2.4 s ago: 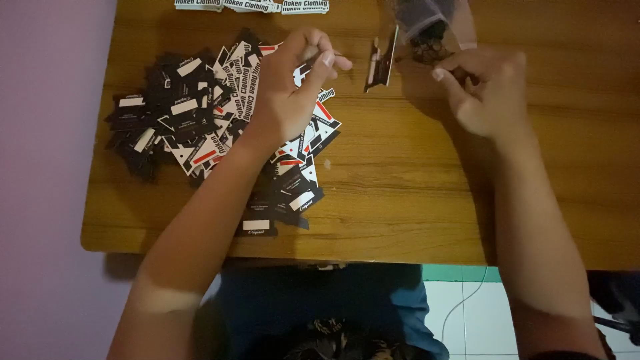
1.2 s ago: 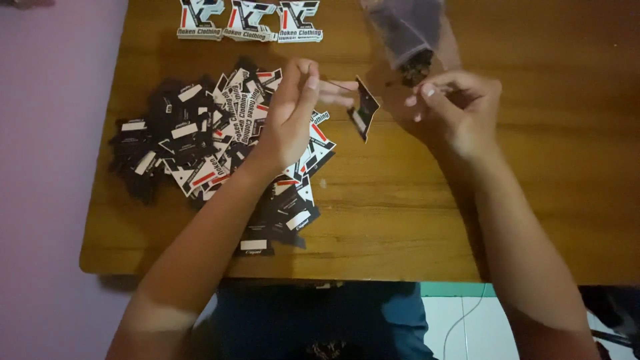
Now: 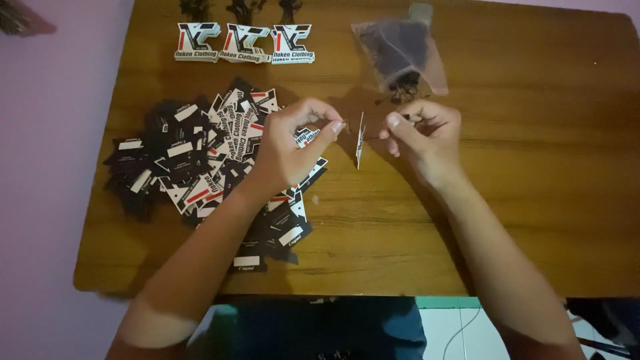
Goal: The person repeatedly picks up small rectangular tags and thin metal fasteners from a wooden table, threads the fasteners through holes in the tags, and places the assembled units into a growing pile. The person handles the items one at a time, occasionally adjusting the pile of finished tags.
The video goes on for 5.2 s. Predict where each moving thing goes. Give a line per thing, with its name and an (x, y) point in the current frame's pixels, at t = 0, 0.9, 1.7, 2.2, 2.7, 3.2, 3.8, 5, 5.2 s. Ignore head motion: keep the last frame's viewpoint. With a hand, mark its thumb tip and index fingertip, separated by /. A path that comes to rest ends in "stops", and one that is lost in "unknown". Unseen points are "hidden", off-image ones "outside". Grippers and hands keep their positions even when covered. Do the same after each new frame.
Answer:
black and white clothing tag: (360, 141) (354, 144) (351, 149) (354, 151) (349, 167) (342, 172) (348, 168) (336, 177) (334, 180)
thin black string fastener: (370, 137) (357, 123) (354, 127) (351, 126) (371, 128) (382, 128) (369, 131) (369, 139) (370, 141)
left hand: (338, 124)/(341, 119) (347, 127)/(349, 120) (349, 121)/(349, 118) (345, 124)/(350, 105) (365, 149)/(363, 145) (365, 150)/(367, 149) (355, 134)/(365, 144) (357, 149)/(360, 160) (358, 153)/(361, 164)
right hand: (389, 116)/(394, 125) (357, 130)/(364, 112) (354, 132)/(365, 108) (354, 132)/(370, 107) (371, 129)/(390, 97) (397, 112)/(397, 103) (371, 133)/(369, 119) (378, 128)/(380, 132) (380, 129)/(380, 133)

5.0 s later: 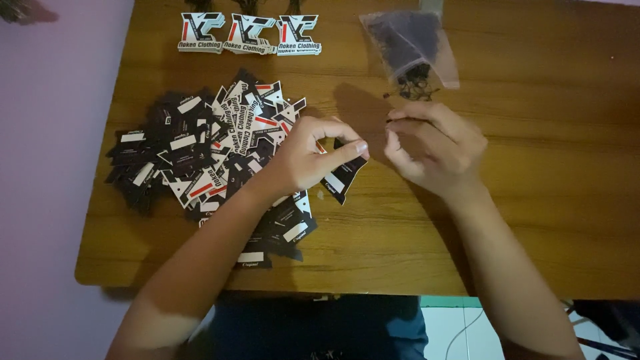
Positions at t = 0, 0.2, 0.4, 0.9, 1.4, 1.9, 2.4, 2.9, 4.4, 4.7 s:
black and white clothing tag: (342, 175) (340, 178) (339, 179) (328, 175) (331, 178) (340, 149) (353, 132) (352, 148) (304, 29) (301, 33)
thin black string fastener: (378, 135) (379, 137) (375, 139) (368, 139) (376, 141) (381, 134) (379, 134) (388, 131) outside outside
left hand: (365, 146)/(368, 157) (365, 150)/(368, 162) (362, 154)/(366, 165) (353, 154)/(356, 163) (358, 158)/(355, 162) (358, 144)/(356, 139) (351, 147)/(357, 143) (360, 147)/(365, 139) (312, 10)/(308, 3) (305, 14)/(304, 9)
right hand: (387, 123)/(389, 128) (390, 124)/(390, 129) (383, 128)/(389, 136) (387, 131)/(389, 137) (402, 131)/(386, 127) (408, 127)/(394, 129) (397, 135)/(394, 128) (407, 119)/(415, 124) outside outside

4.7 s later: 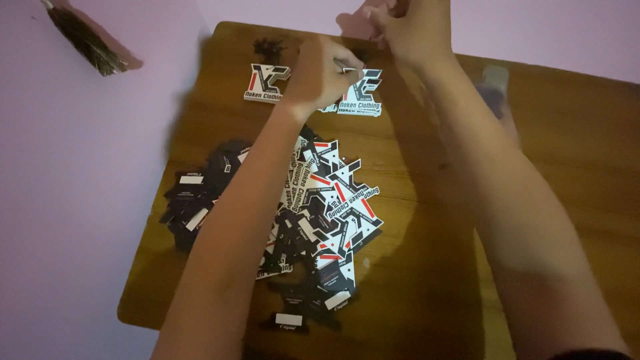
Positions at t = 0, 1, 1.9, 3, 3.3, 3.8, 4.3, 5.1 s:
black and white clothing tag: (360, 90) (361, 90) (363, 94) (362, 95) (361, 93) (363, 95) (367, 89) (399, 159)
thin black string fastener: (368, 48) (365, 51) hidden hidden hidden hidden hidden (431, 187)
left hand: (366, 73)/(366, 68) (369, 127)/(357, 60) (362, 120)/(360, 78) (358, 121)/(360, 58) (371, 115)/(356, 71) (367, 102)/(353, 81) (371, 93)/(362, 88) (371, 144)/(422, 141)
right hand: (368, 10)/(382, 12) (361, 29)/(370, 38) (401, 74)/(387, 45) (403, 76)/(388, 61) (375, 65)/(379, 67) (374, 86)/(370, 78) (409, 70)/(389, 82) (430, 167)/(435, 147)

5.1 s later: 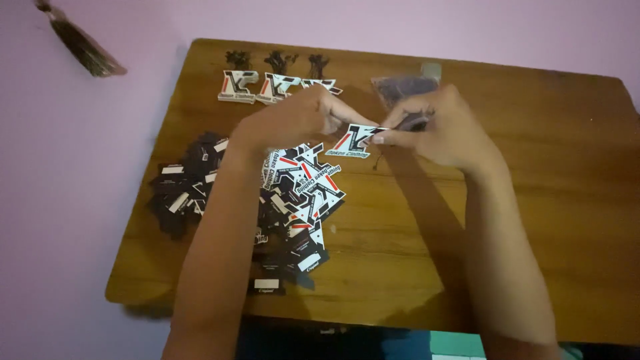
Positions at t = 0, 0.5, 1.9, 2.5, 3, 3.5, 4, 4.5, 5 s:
black and white clothing tag: (354, 141) (364, 154) (359, 143) (380, 148) (370, 142) (375, 128) (359, 140) (363, 140) (372, 125)
thin black string fastener: (377, 160) hidden (356, 102) (373, 120) (369, 114) (369, 103) (386, 101) (384, 104) (384, 98)
left hand: (334, 130)/(370, 128) (367, 144)/(381, 139) (354, 77)/(373, 79) (370, 108)/(382, 91) (365, 95)/(374, 75) (357, 90)/(363, 71) (382, 97)/(381, 63) (388, 100)/(381, 63) (382, 89)/(374, 55)
right hand: (376, 146)/(378, 132) (379, 149)/(387, 134) (375, 139)/(380, 135) (375, 149)/(376, 145) (389, 131)/(380, 124) (399, 103)/(402, 88) (383, 105)/(395, 80) (379, 103)/(396, 88) (390, 92)/(392, 90)

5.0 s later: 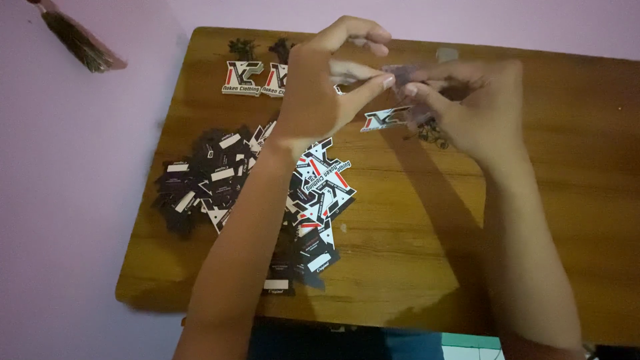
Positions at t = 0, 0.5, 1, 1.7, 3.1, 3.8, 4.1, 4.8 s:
black and white clothing tag: (384, 119) (382, 128) (374, 124) (369, 125) (329, 87) (339, 89) (339, 90) (346, 98)
thin black string fastener: (397, 88) (391, 93) (398, 83) (397, 83) (333, 54) (346, 55) (345, 56) (351, 60)
left hand: (395, 78)/(386, 40) (397, 86)/(393, 46) (397, 83)/(395, 37) (398, 85)/(386, 39) (349, 97)/(333, 84) (337, 83)/(340, 68) (333, 80)/(335, 57) (328, 114)/(339, 91)
right hand: (404, 81)/(406, 79) (392, 98)/(404, 89) (402, 83)/(400, 72) (393, 88)/(400, 80) (336, 27)/(337, 28) (352, 36)/(354, 33) (352, 44)/(351, 41) (352, 47)/(354, 44)

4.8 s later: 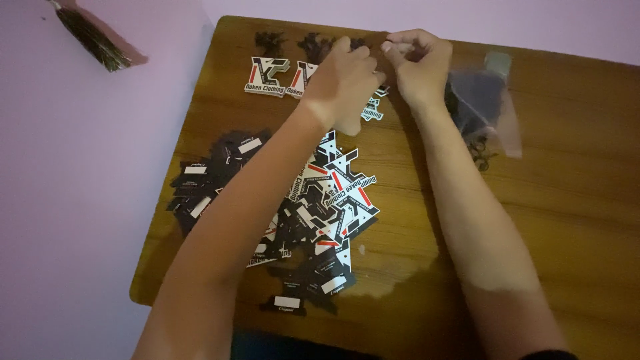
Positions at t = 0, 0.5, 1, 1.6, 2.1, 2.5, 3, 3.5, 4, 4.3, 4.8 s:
black and white clothing tag: (374, 101) (371, 101) (367, 92) (366, 87) (365, 89) (364, 88) (357, 88) stops
thin black string fastener: (383, 58) (382, 58) (376, 48) (369, 37) hidden hidden hidden hidden hidden hidden hidden
left hand: (353, 118)/(366, 92) (350, 116)/(369, 82) (356, 116)/(359, 76) (355, 112)/(357, 71) (355, 111)/(347, 84) (362, 118)/(354, 76) (330, 97)/(330, 94) (338, 104)/(325, 110) (334, 109)/(330, 113) (328, 110)/(331, 116) (362, 109)/(364, 95)
right hand: (384, 43)/(387, 40) (385, 44)/(387, 41) (381, 35)/(382, 31) (370, 25)/(364, 23) (370, 36)/(358, 27) (397, 91)/(383, 80) (380, 107)/(371, 87) (379, 107)/(372, 90) (376, 105)/(368, 95) stops

